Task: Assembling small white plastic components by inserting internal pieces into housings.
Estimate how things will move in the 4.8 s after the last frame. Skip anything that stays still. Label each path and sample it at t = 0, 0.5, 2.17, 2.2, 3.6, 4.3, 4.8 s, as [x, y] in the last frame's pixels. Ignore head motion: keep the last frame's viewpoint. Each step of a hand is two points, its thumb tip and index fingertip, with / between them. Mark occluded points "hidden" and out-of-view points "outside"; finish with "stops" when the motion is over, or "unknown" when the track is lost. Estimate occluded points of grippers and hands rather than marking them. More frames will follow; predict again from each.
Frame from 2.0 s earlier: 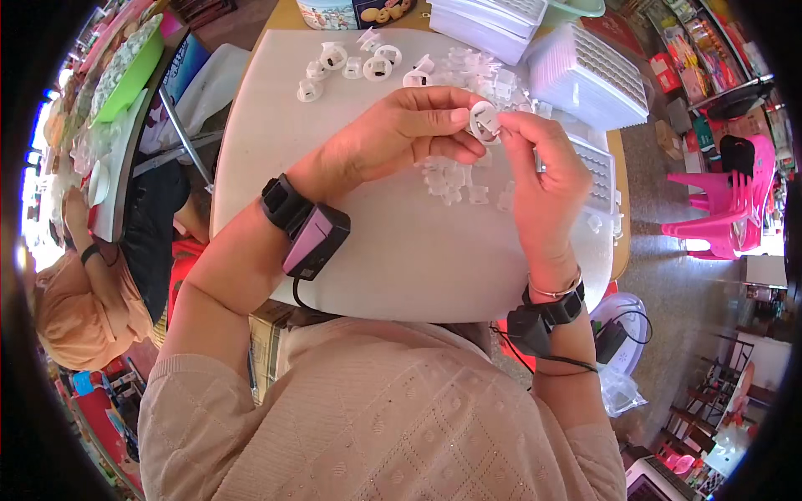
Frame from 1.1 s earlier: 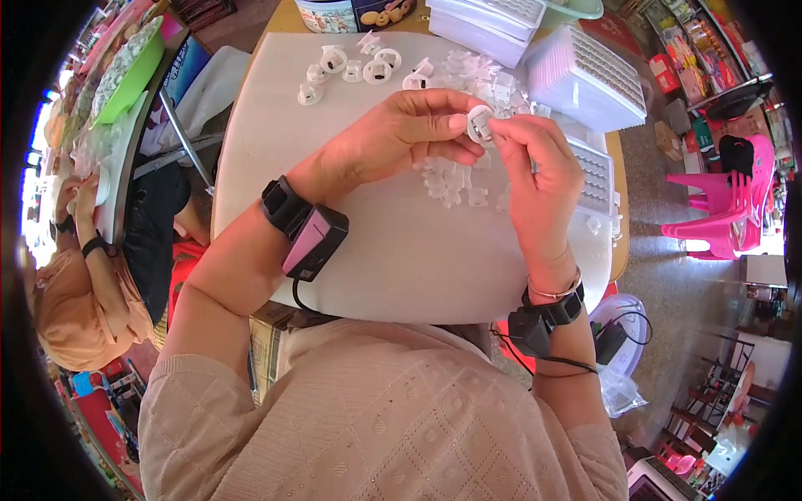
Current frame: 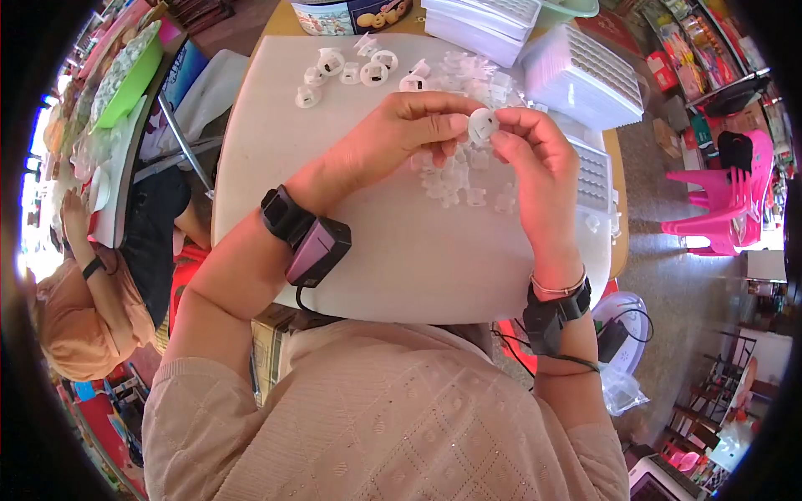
round white plastic housing: [482, 127] [476, 131] [516, 129] [516, 109] hidden hidden hidden
bunch of white plastic housings: [345, 71] [345, 71] [345, 71] [345, 71] [342, 56] [352, 133] [352, 136]
left hand: [464, 128]/[479, 119] [466, 134]/[473, 119] [457, 109]/[459, 120] [451, 101]/[454, 111] [362, 63]/[358, 40] [373, 146]/[382, 113] [373, 151]/[384, 127]
right hand: [496, 135]/[498, 116] [489, 140]/[487, 128] [527, 124]/[524, 113] [533, 111]/[530, 101] [476, 148]/[469, 142] [483, 150]/[474, 143] [485, 149]/[477, 141]

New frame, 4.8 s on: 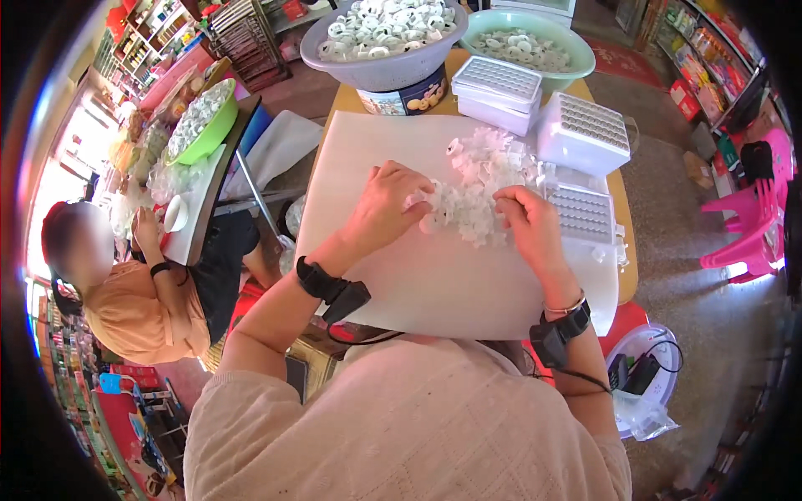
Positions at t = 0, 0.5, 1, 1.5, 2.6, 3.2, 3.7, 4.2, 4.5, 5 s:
round white plastic housing: [420, 200] [487, 202] [518, 221] [510, 208] [504, 206] [511, 206] [517, 221] [510, 206] stops
left hand: [423, 207]/[430, 190] [472, 188]/[493, 187] [507, 220]/[522, 215] [495, 202]/[511, 202] [491, 199]/[508, 208] [496, 198]/[514, 199] [504, 209]/[520, 210] [495, 199]/[515, 197] [498, 203]/[517, 202] [496, 202]/[516, 204]
right hand: [506, 203]/[500, 198] [522, 201]/[520, 186] [531, 219]/[530, 217] [586, 199]/[588, 197] [562, 190]/[560, 185] [526, 212]/[524, 204] [522, 222]/[529, 212] [559, 215]/[561, 210] [558, 216]/[557, 208] [575, 221]/[574, 214]

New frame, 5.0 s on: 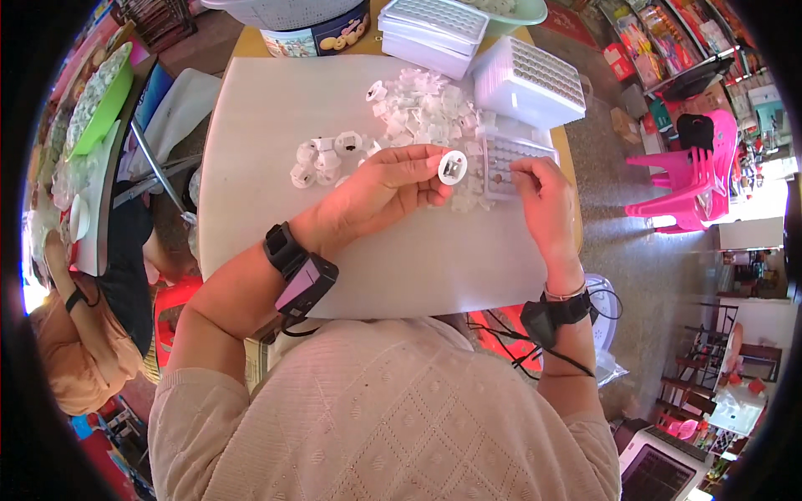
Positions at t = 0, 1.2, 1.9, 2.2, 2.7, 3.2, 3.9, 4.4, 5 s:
round white plastic housing: [452, 167] [451, 162] [455, 169] [457, 172] [455, 186] [458, 176] [449, 170] [452, 170] [467, 166]
left hand: [433, 158]/[455, 160] [434, 155]/[454, 161] [440, 160]/[458, 163] [441, 165]/[460, 166] [448, 172]/[463, 179] [442, 165]/[461, 171] [443, 164]/[458, 171] [442, 161]/[461, 167] [452, 170]/[465, 161]
right hand: [518, 177]/[517, 169] [475, 164]/[473, 154] [467, 174]/[473, 168] [465, 180]/[471, 175] [465, 188]/[462, 171] [471, 173]/[469, 155] [458, 176]/[459, 157] [454, 185]/[454, 154] [485, 163]/[477, 159]

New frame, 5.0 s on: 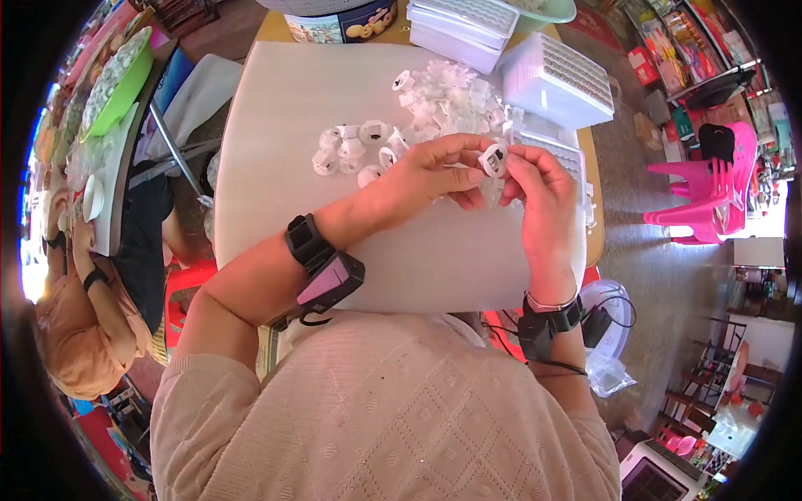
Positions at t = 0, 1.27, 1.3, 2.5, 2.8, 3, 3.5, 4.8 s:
round white plastic housing: [494, 160] [483, 148] [482, 149] [489, 166] [490, 162] [481, 163] stops
left hand: [479, 163]/[492, 155] [463, 145]/[476, 148] [464, 145]/[476, 148] [477, 165]/[488, 164] [472, 159]/[481, 155] [472, 166]/[477, 149] [469, 171]/[468, 163] [471, 168]/[471, 160]
right hand: [512, 158]/[504, 153] [499, 230]/[500, 212] [500, 229]/[503, 212] [503, 179]/[505, 168] [502, 174]/[506, 154] [496, 172]/[498, 152] [486, 170]/[485, 166] [484, 170]/[480, 155]

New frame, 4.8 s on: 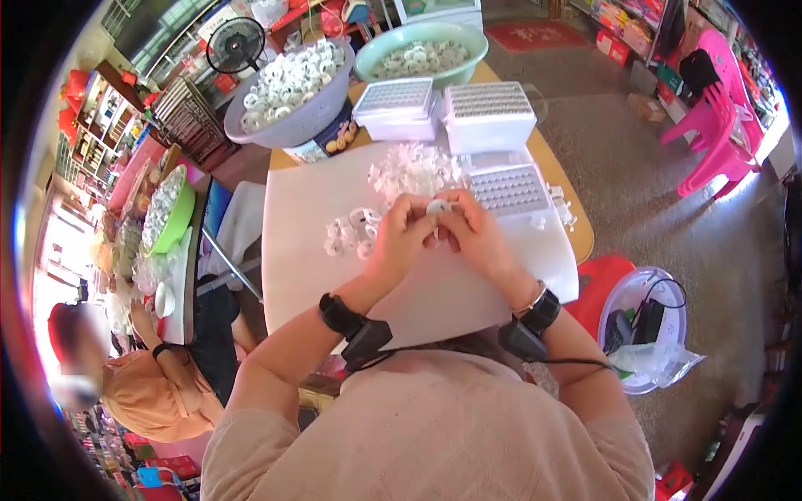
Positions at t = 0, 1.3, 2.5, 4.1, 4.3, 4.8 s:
left hand: [434, 217]/[434, 211] [441, 218]/[439, 211] [374, 205]/[367, 188] [386, 196]/[394, 184] [387, 195]/[394, 188] [382, 193]/[392, 175]
right hand: [444, 215]/[438, 205] [453, 214]/[447, 205] [435, 237]/[432, 228] [405, 185]/[402, 183] stops

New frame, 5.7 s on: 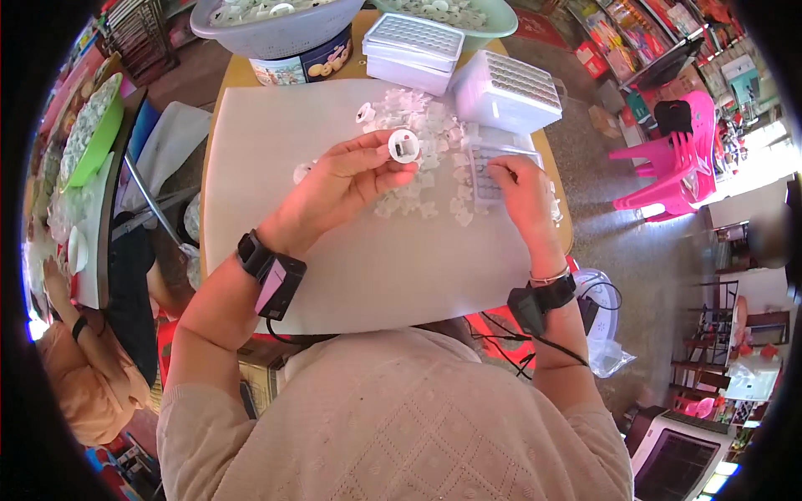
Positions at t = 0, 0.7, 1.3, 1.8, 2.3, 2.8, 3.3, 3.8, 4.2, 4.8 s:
round white plastic housing: [403, 145] [408, 150] [412, 155] [420, 175] [420, 198] [415, 167] stops
small silver button battery: hidden hidden hidden [420, 173] [419, 197] hidden hidden hidden hidden hidden
small silver button battery: hidden hidden hidden hidden hidden hidden hidden [444, 206] [433, 223] [443, 207]
left hand: [383, 144]/[407, 136] [386, 148]/[409, 141] [393, 153]/[413, 148] [404, 169]/[422, 165] [410, 192]/[423, 189] [401, 163]/[421, 156] [404, 171]/[423, 166] stops
right hand: [495, 170]/[495, 164] [450, 196]/[451, 196] [453, 195]/[451, 194] [431, 180]/[434, 171] [424, 194]/[434, 183] [493, 168]/[492, 163] [467, 191]/[462, 183] [453, 212]/[447, 204] [453, 222]/[449, 210] [451, 213]/[449, 207]

